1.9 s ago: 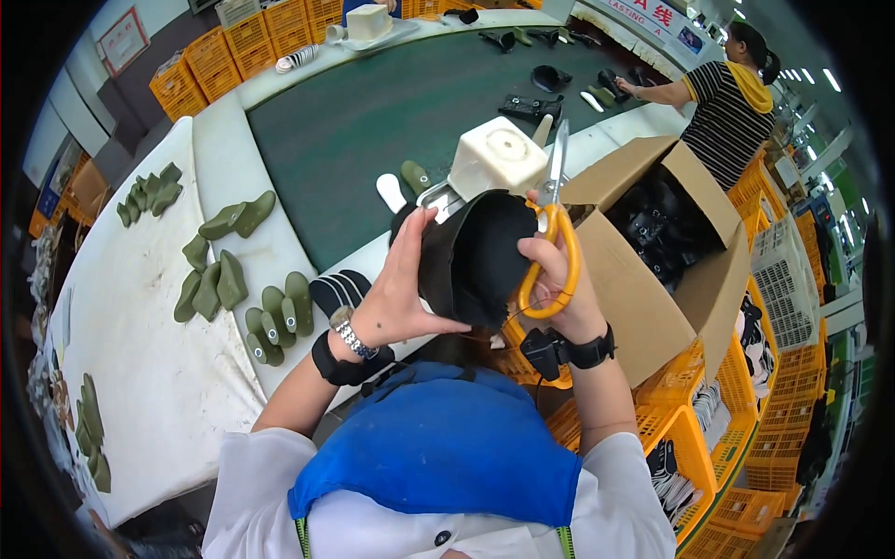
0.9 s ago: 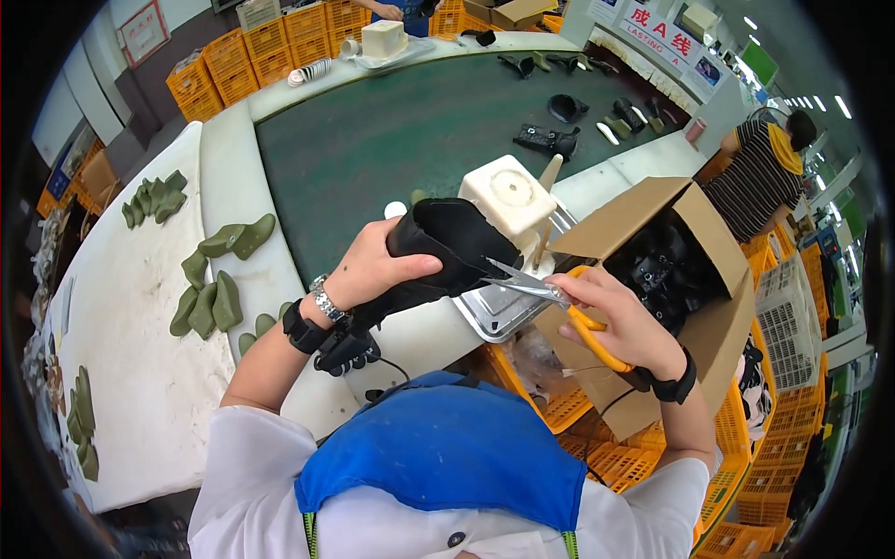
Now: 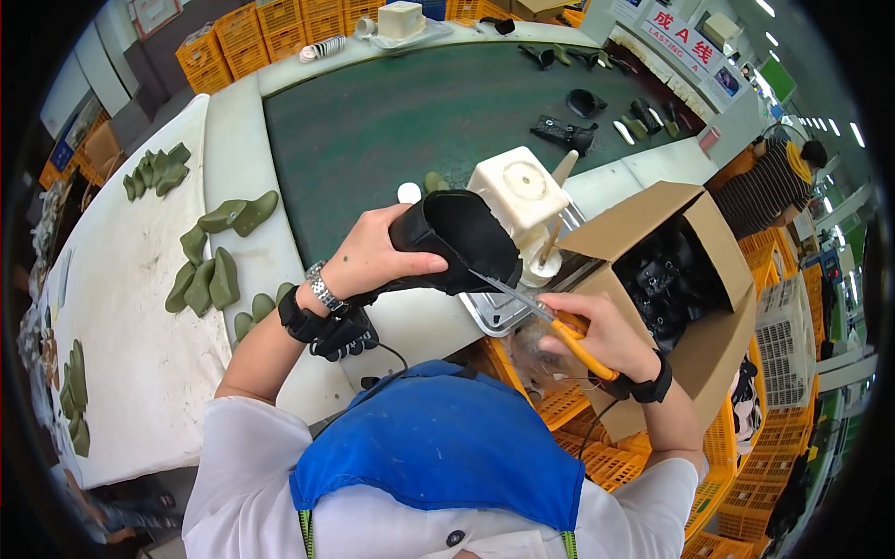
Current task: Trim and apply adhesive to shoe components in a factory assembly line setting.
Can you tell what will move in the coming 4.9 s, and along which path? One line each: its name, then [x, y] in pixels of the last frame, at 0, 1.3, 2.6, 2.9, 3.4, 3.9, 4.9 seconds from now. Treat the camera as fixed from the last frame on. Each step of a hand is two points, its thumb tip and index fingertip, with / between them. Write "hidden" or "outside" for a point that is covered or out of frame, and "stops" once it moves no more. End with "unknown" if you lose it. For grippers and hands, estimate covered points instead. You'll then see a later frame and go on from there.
black boot upper: [447, 249] [451, 252] [432, 168] [440, 161] [451, 167] [453, 170] [432, 155]
orange-handled scissors: [550, 319] [537, 319] [506, 288] [504, 269] [492, 264] [490, 262] [608, 330]
left hand: [444, 265]/[430, 234] [447, 278]/[426, 234] [432, 211]/[404, 173] [442, 205]/[416, 167] [456, 214]/[428, 174] [460, 216]/[428, 176] [445, 207]/[399, 146]
right hand: [543, 346]/[539, 304] [527, 345]/[517, 304] [480, 303]/[506, 265] [479, 272]/[513, 246] [463, 264]/[499, 241] [468, 260]/[503, 239] [596, 332]/[600, 311]

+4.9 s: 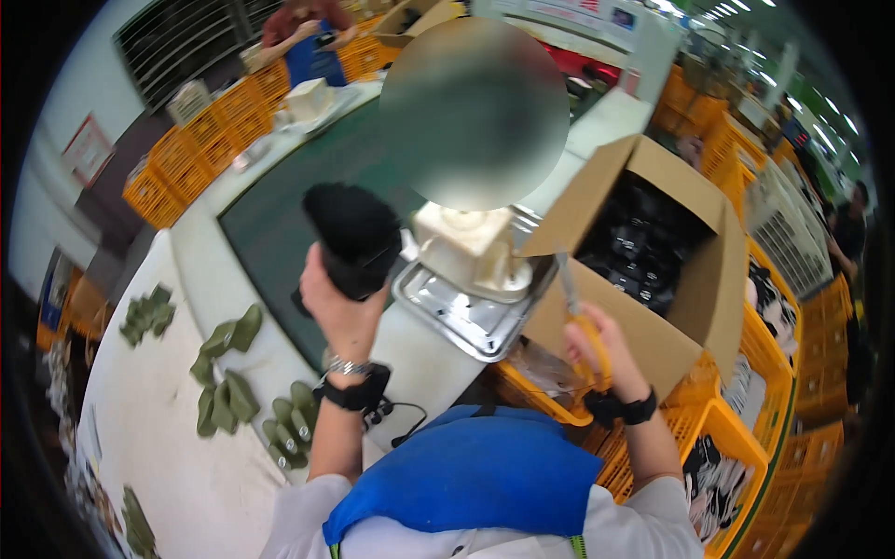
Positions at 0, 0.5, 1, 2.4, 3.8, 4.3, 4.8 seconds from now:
black boot upper: [350, 240] [316, 294] [295, 334] [326, 323] [329, 365] [318, 366] [328, 371]
orange-handled scissors: [578, 321] [635, 389] [509, 389] [766, 276] hidden hidden hidden
left hand: [381, 279]/[318, 246] [338, 327]/[289, 301] [326, 368]/[263, 345] [360, 365]/[293, 329] [307, 372]/[332, 347] [306, 372]/[322, 346] [326, 382]/[331, 351]
right hand: [566, 329]/[565, 307] [621, 404]/[627, 377] [511, 399]/[505, 377] [756, 278]/[766, 262] [448, 385]/[440, 381] [522, 293]/[523, 288] [502, 264]/[512, 264]

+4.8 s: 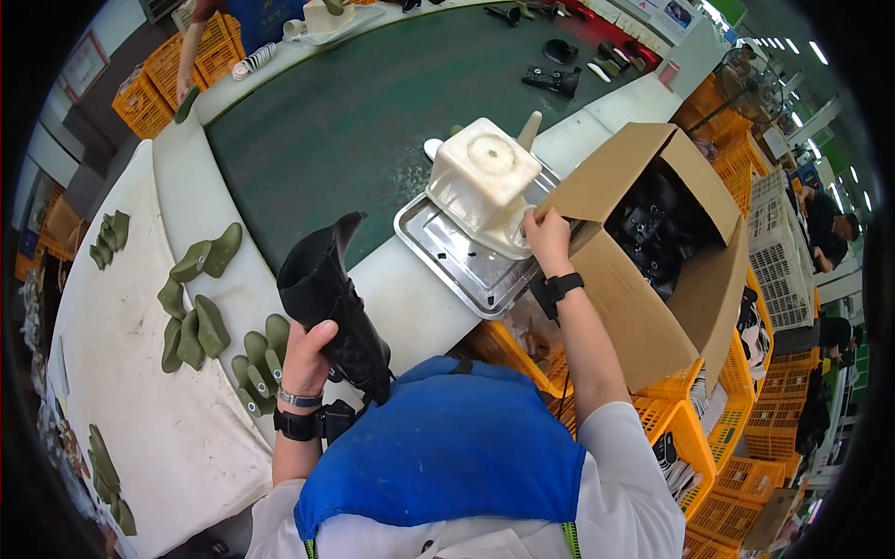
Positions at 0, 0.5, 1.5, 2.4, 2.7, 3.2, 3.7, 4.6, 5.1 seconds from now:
black boot upper: [331, 307] [357, 261] [401, 313] [379, 250] [380, 249] [366, 238] [373, 233] [386, 311] [390, 314]
wooden glue brush: [531, 219] [535, 225] [486, 245] [490, 203] [484, 203] [466, 256] [517, 204] [411, 224] [456, 222]
left hand: [331, 324]/[336, 283] [375, 319]/[331, 249] [376, 355]/[414, 290] [383, 289]/[352, 235] [384, 290]/[351, 235] [368, 271]/[352, 233] [373, 283]/[333, 224] [342, 308]/[393, 290] [351, 342]/[382, 286]
right hand: [528, 214]/[537, 216] [529, 226]/[535, 227] [468, 247]/[468, 241] [468, 203]/[468, 207] [468, 199]/[465, 202] [442, 256]/[439, 260] [513, 190]/[505, 190] [399, 237]/[402, 233] [443, 231]/[453, 240]

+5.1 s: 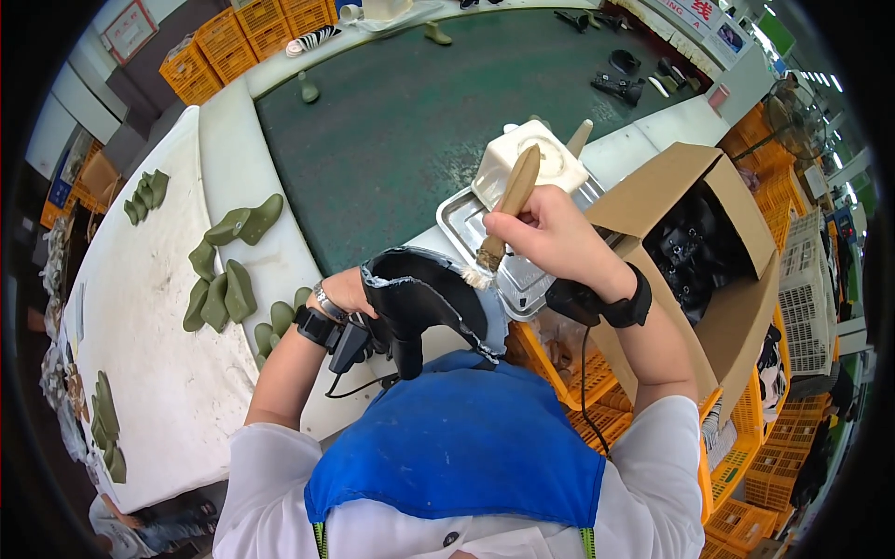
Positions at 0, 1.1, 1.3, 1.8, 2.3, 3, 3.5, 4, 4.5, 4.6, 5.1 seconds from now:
black boot upper: [424, 300] [435, 131] [454, 138] [464, 130] stops
wooden glue brush: [506, 214] [649, 225] [636, 224] [623, 211] [579, 213] [590, 235] [580, 228] [578, 226] [519, 220] [498, 228] [497, 237]
green shoe last: [302, 299] [302, 299] [302, 299] [302, 299] [302, 311] [377, 197] stops
black and pale pink insole: hidden hidden hidden [343, 337] [343, 337] [343, 337] [343, 337] [323, 330] [420, 273] [431, 274] [430, 267]
left hand: [381, 323]/[419, 272] [426, 159]/[430, 127] [445, 170]/[456, 145] [314, 308]/[302, 285] [314, 326]/[293, 307] [354, 210]/[340, 190] [347, 351]/[324, 333] [334, 340]/[317, 325] [399, 267]/[429, 262] [410, 265]/[441, 261] [406, 266]/[434, 256]
right hand: [490, 222]/[497, 233] [657, 217]/[646, 220] [640, 216]/[630, 220] [624, 201]/[611, 204] [578, 202]/[565, 203] [579, 230]/[573, 231] [570, 229]/[574, 237] [567, 227]/[572, 235] [514, 210]/[497, 215] [479, 220]/[470, 225] [483, 230]/[481, 232]

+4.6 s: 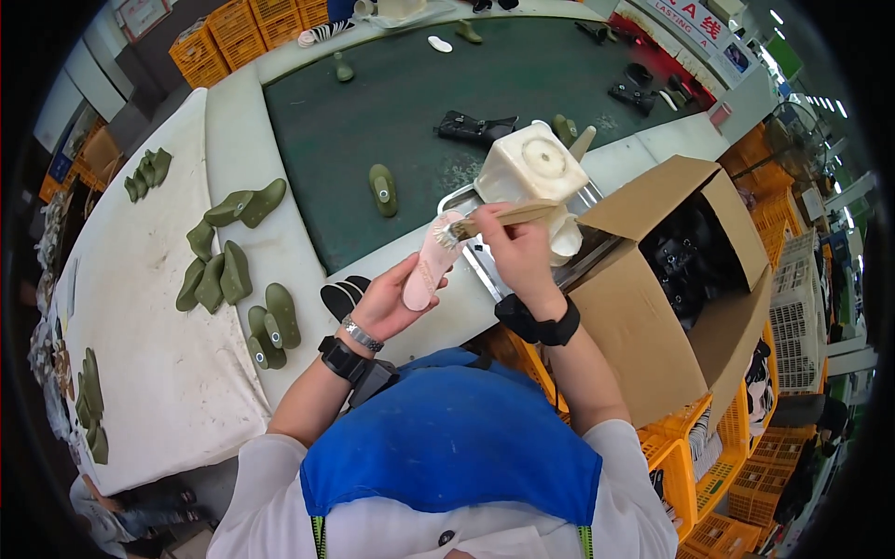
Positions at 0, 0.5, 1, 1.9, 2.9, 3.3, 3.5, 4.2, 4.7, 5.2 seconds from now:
wooden glue brush: [501, 219] [498, 229] [481, 243] [458, 289] [528, 265] [712, 283] [779, 290] [585, 227] [568, 223] [568, 223]
black and pale pink insole: [432, 261] [432, 255] [438, 265] [425, 261] [369, 211] [373, 193] [399, 179] stops
left hand: [411, 254]/[441, 252] [407, 254]/[434, 247] [410, 252]/[445, 254] [410, 257]/[436, 248] [361, 204]/[371, 198] [364, 191]/[367, 191] [347, 174]/[351, 175] [339, 267]/[349, 296] [337, 287]/[349, 304] [412, 277]/[407, 318]
right hand: [483, 211]/[473, 216] [485, 222]/[483, 225] [459, 241]/[460, 242] [450, 296]/[442, 291] [515, 267]/[513, 263] [732, 299]/[719, 284] [784, 283]/[769, 284] [585, 238]/[579, 233] [629, 161]/[620, 157] [668, 317]/[681, 319]

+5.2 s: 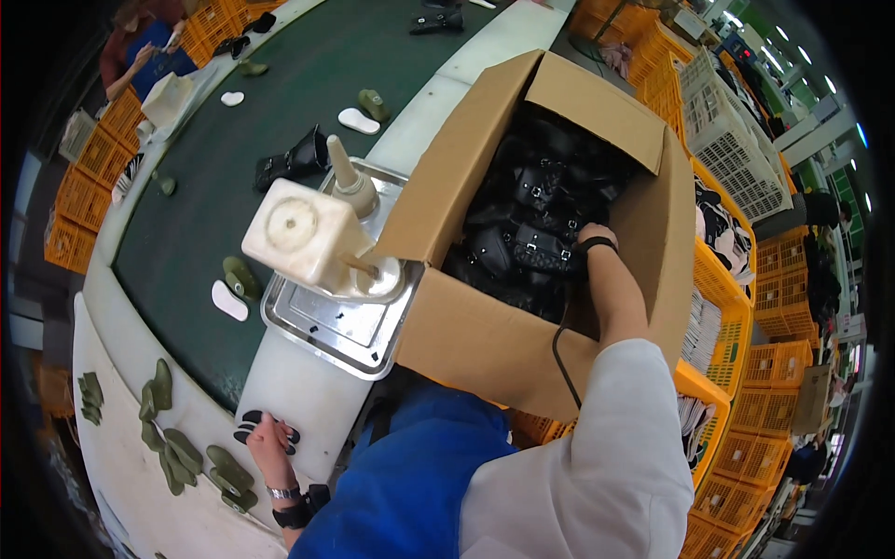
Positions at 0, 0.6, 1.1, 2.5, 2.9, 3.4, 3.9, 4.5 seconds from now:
orange-handled scissors: hidden hidden hidden hidden hidden hidden [511, 446] [533, 481]
black boot upper with buckle: [538, 252] [572, 161] [314, 408] [244, 401] [227, 398] [230, 384] [231, 368] [235, 379]
left hand: [261, 414]/[281, 446] [335, 408]/[329, 385] [248, 371]/[297, 362] [232, 400]/[245, 383] [223, 414]/[238, 396] [212, 379]/[238, 356] [215, 370]/[236, 349] [213, 386]/[231, 361]
right hand: [575, 244]/[592, 235] [673, 172]/[651, 151] [360, 428]/[364, 376] [503, 260]/[504, 244] [474, 229]/[476, 212] [492, 337]/[493, 313] [508, 485]/[508, 451] [529, 502]/[527, 480]

